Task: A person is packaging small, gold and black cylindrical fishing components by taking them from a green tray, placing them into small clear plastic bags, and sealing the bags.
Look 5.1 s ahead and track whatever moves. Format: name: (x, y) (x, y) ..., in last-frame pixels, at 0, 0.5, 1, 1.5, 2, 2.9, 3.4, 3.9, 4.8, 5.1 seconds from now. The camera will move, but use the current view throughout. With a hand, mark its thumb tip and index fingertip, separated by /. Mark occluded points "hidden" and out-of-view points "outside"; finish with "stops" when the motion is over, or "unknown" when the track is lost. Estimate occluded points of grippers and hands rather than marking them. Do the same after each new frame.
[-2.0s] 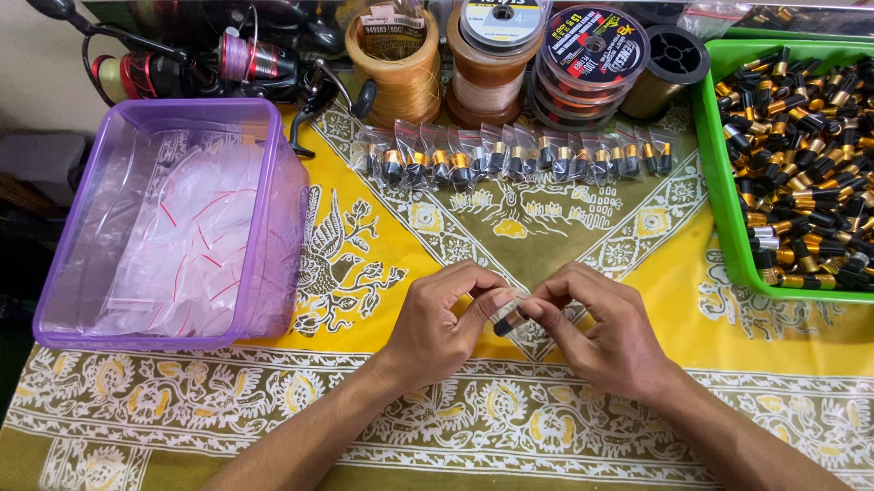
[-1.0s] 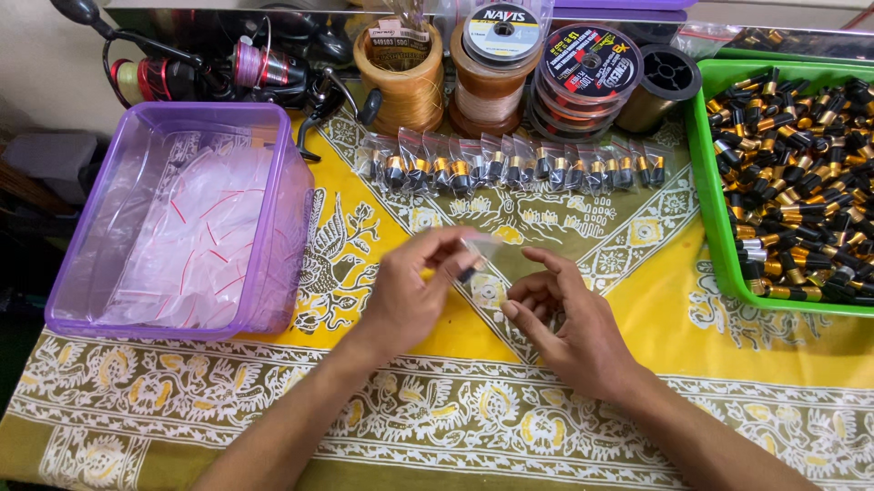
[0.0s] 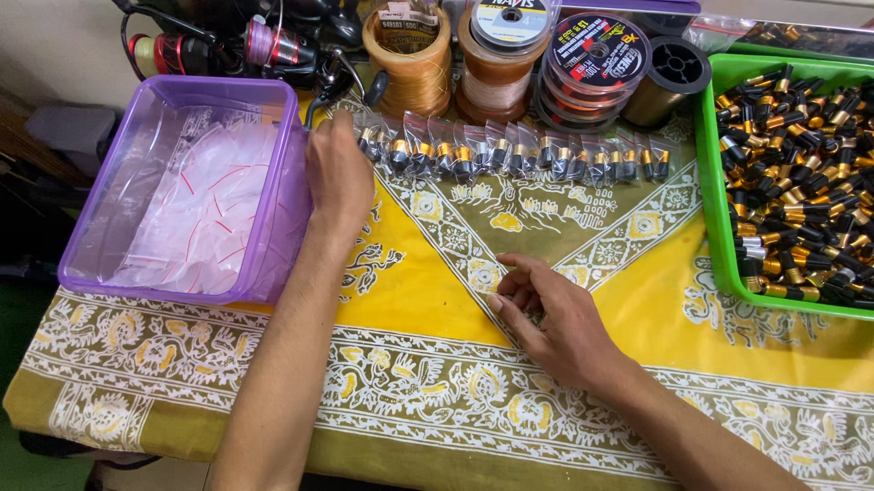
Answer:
small clear zip bag: hidden hidden hidden hidden hidden hidden (235, 128) (326, 163) (532, 249) (532, 252)
left hand: (345, 145)/(352, 125) (430, 179)/(426, 176) (439, 232)/(430, 227) (149, 180)/(225, 127) (208, 173)/(237, 165) (205, 160)/(236, 135) (239, 128)/(231, 137) (310, 186)/(336, 189) (517, 256)/(533, 245) (539, 268)/(539, 236)
right hand: (495, 303)/(500, 258) (492, 305)/(497, 263) (489, 311)/(490, 280) (492, 301)/(495, 277) (493, 294)/(496, 277) (492, 303)/(492, 282) (487, 306)/(487, 289) (487, 306)/(487, 287) (541, 255)/(536, 253) (535, 261)/(525, 257)

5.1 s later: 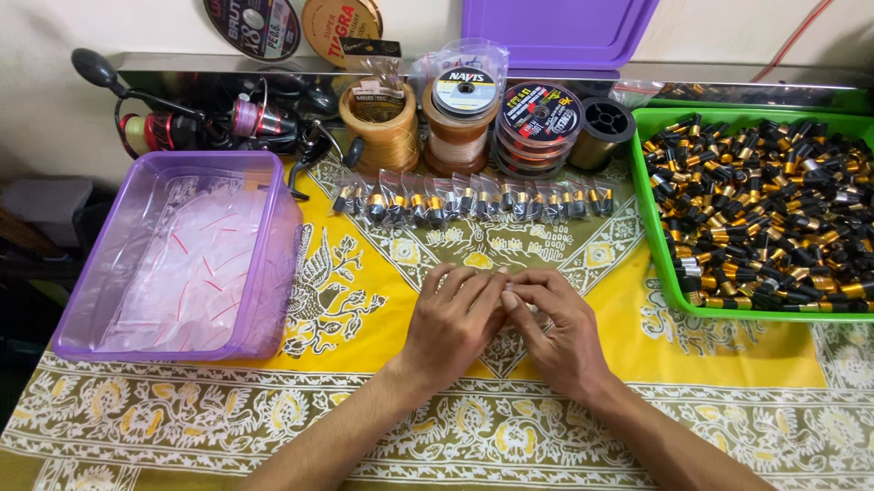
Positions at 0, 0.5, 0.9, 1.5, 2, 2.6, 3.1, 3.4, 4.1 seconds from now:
small clear zip bag: (504, 289) (502, 296) (493, 299) (491, 296) (488, 292) (489, 291) (504, 306) stops
gold and black cylindrical component: hidden hidden hidden (719, 177) (517, 285) (484, 293) (505, 313) (503, 313) hidden
left hand: (512, 302)/(508, 274) (514, 310)/(500, 273) (508, 315)/(493, 270) (507, 311)/(493, 272) (504, 309)/(494, 272) (501, 308)/(493, 273) (499, 302)/(499, 297) (493, 294)/(498, 299) (493, 292)/(502, 299)
right hand: (507, 297)/(498, 294) (531, 296)/(529, 281) (696, 203)/(707, 192) (716, 185)/(721, 178) (521, 293)/(517, 271) (502, 301)/(500, 289) (517, 304)/(516, 284) (520, 305)/(523, 283) (507, 304)/(508, 298)

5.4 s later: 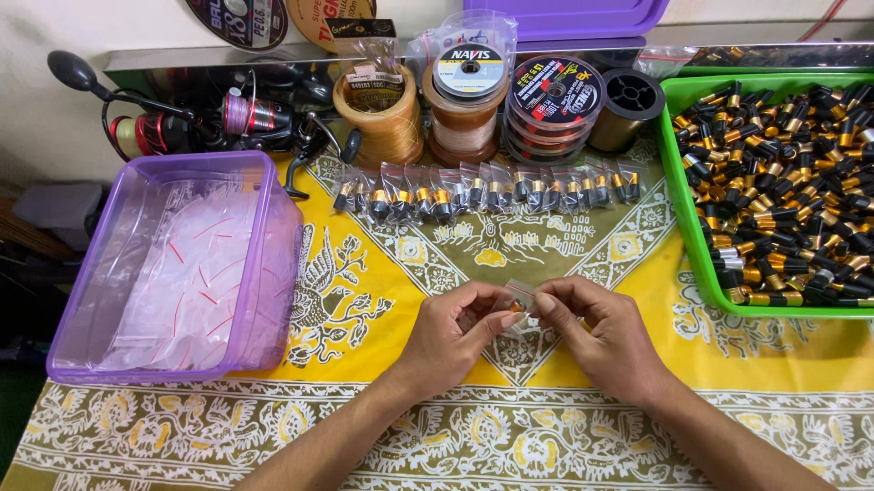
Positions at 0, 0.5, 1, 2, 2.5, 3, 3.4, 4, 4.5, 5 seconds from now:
small clear zip bag: (519, 300) (392, 209) (332, 192) (325, 197) stops
gold and black cylindrical component: (516, 308) (384, 221) hidden hidden (322, 202) stops
small clear zip bag: hidden hidden hidden hidden hidden hidden hidden (255, 214) (489, 308) (491, 328)
left hand: (514, 315)/(516, 301) (398, 229)/(389, 212) (334, 206)/(313, 183) (329, 216)/(329, 183) (403, 280)/(390, 266) (134, 244)/(200, 206) (172, 236)/(220, 224) (260, 217)/(251, 207) (488, 317)/(472, 325) (513, 336)/(492, 315)
right hand: (542, 299)/(528, 298) (520, 322)/(516, 292) (516, 327)/(510, 296) (510, 327)/(506, 298) (504, 339)/(501, 320) (491, 348)/(489, 328) (494, 344)/(495, 323) (494, 347)/(494, 327) (520, 335)/(527, 305) (507, 342)/(506, 326)

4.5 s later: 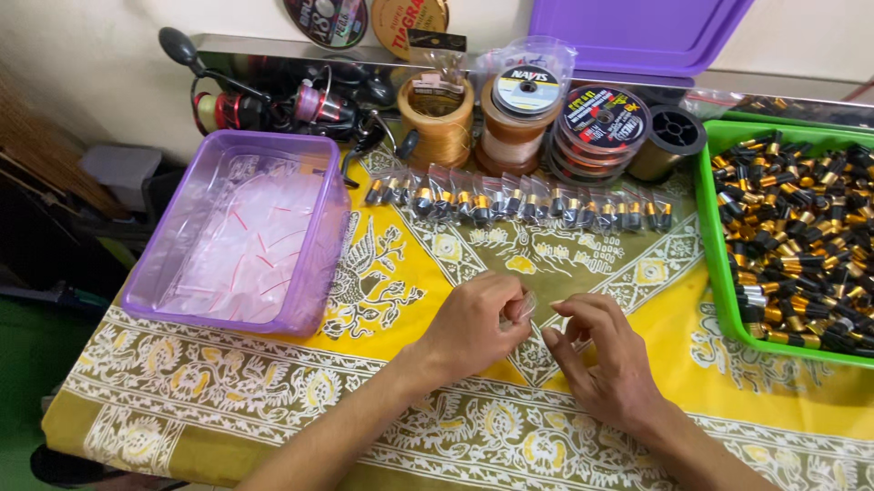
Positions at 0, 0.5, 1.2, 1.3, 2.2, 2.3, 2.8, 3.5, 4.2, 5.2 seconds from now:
small clear zip bag: (522, 307) (521, 326) (528, 325) (523, 327) (521, 317) (521, 318) (519, 318) (513, 320) (525, 328) (540, 320)
gold and black cylindrical component: hidden hidden hidden hidden hidden hidden (752, 203) (545, 308) (525, 324) hidden
left hand: (519, 316)/(505, 320) (540, 337)/(524, 314) (545, 325)/(542, 293) (544, 327)/(543, 298) (542, 332)/(536, 288) (541, 331)/(534, 286) (540, 332)/(535, 286) (542, 329)/(538, 285) (547, 344)/(540, 287) (532, 308)/(543, 310)
right hand: (548, 335)/(559, 308) (536, 340)/(536, 326) (546, 328)/(544, 318) (546, 330)/(543, 320) (779, 221)/(798, 212) (762, 216)/(796, 205) (749, 203)/(765, 202) (560, 322)/(562, 304) (541, 316)/(539, 310) (553, 317)/(548, 306)

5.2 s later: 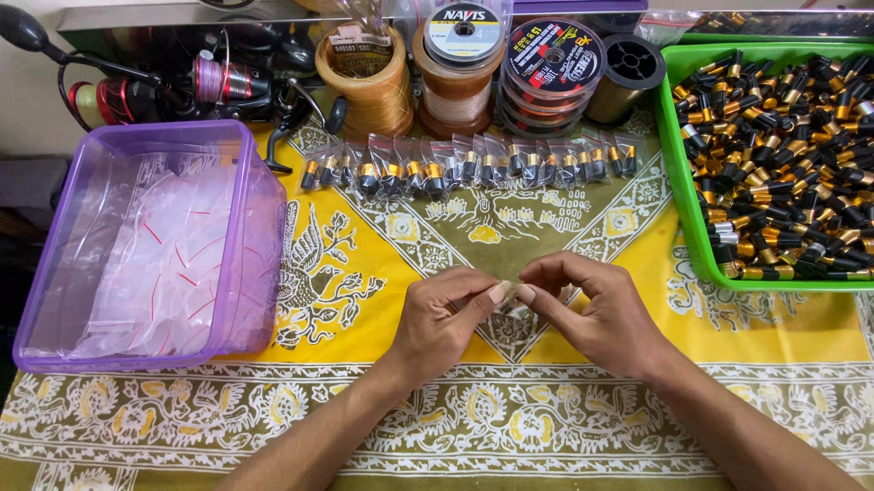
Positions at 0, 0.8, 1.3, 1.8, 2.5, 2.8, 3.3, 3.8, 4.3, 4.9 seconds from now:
small clear zip bag: (509, 299) (495, 307) (490, 293) (503, 294) (639, 148) (632, 156) (631, 151) hidden hidden hidden
gold and black cylindrical component: hidden (495, 318) (494, 296) (505, 304) (633, 161) (633, 161) hidden hidden hidden hidden
left hand: (499, 288)/(512, 288) (493, 286)/(491, 297) (476, 267)/(487, 275) (489, 280)/(494, 280) (494, 286)/(492, 273) (495, 290)/(491, 275) (497, 291)/(495, 280) stops
right hand: (523, 293)/(517, 281) (512, 301)/(520, 305) (537, 278)/(528, 266) (517, 292)/(511, 265) (650, 129)/(634, 132) (655, 139)/(647, 128) (640, 181)/(631, 170) (602, 166)/(617, 154) (583, 172)/(589, 139) (557, 186)/(569, 141)

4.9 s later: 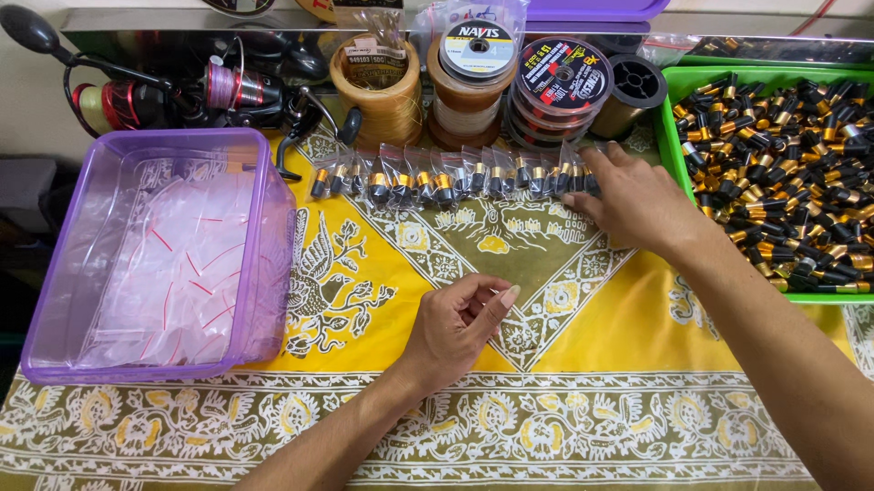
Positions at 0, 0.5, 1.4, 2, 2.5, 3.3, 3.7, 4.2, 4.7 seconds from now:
small clear zip bag: hidden hidden hidden hidden hidden (473, 305) (528, 315) (529, 286) (525, 306)
left hand: (512, 299)/(511, 293) (509, 296)/(509, 293) (508, 377)/(491, 362) (174, 283)/(190, 253) (159, 239)/(160, 248) (465, 300)/(467, 288) (526, 346)/(537, 277) (543, 310)/(530, 262) (538, 314)/(531, 287)
right hand: (568, 197)/(579, 154) (559, 211)/(584, 155) (405, 314)/(423, 328) (410, 343)/(421, 324) (409, 347)/(421, 323) (499, 305)/(480, 291) (537, 302)/(527, 309) (558, 284)/(551, 256) (538, 319)/(528, 306)

